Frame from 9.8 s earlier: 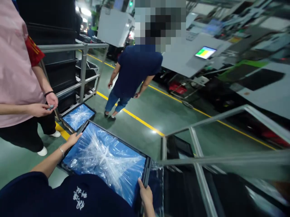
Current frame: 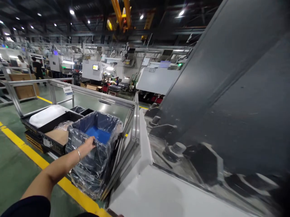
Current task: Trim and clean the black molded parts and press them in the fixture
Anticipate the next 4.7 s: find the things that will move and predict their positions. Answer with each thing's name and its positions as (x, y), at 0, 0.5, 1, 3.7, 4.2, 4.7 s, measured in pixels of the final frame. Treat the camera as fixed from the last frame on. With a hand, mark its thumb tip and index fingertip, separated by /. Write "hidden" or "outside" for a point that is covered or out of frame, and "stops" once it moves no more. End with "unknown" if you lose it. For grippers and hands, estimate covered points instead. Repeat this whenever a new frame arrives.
open blue bin with plastic liner: (95, 137) (82, 189) outside hidden hidden hidden

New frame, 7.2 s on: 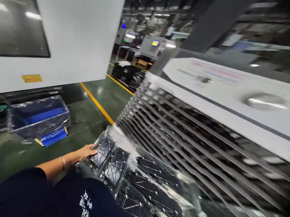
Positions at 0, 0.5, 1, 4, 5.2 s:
clear tray of black molded parts: (129, 178) (61, 126) (43, 109) hidden hidden
left hand: (99, 152)/(100, 146) (27, 129)/(30, 128) (24, 108)/(22, 109) outside outside

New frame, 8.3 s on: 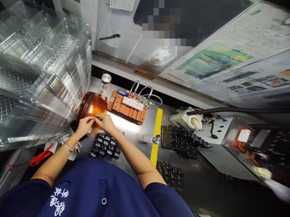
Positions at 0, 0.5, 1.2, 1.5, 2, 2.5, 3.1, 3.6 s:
amber film sheet: (93, 107) (93, 107) (93, 109) (93, 109) (101, 105) stops
amber film strip: (97, 118) (97, 119) (102, 123) (143, 124) (159, 137) (160, 137) (141, 113) (137, 105)
left hand: (94, 120)/(96, 120) (97, 121)/(98, 120) (97, 122)/(97, 122) (82, 116)/(82, 117) (130, 114)/(130, 110) (164, 108)/(165, 111) (133, 108)/(129, 109) (128, 101)/(125, 101)
right hand: (95, 119)/(92, 120) (98, 120)/(94, 121) (107, 122)/(108, 124) (150, 126)/(151, 129) (165, 145)/(159, 143) (164, 145)/(160, 144) (155, 117)/(152, 118) (146, 111)/(146, 113)

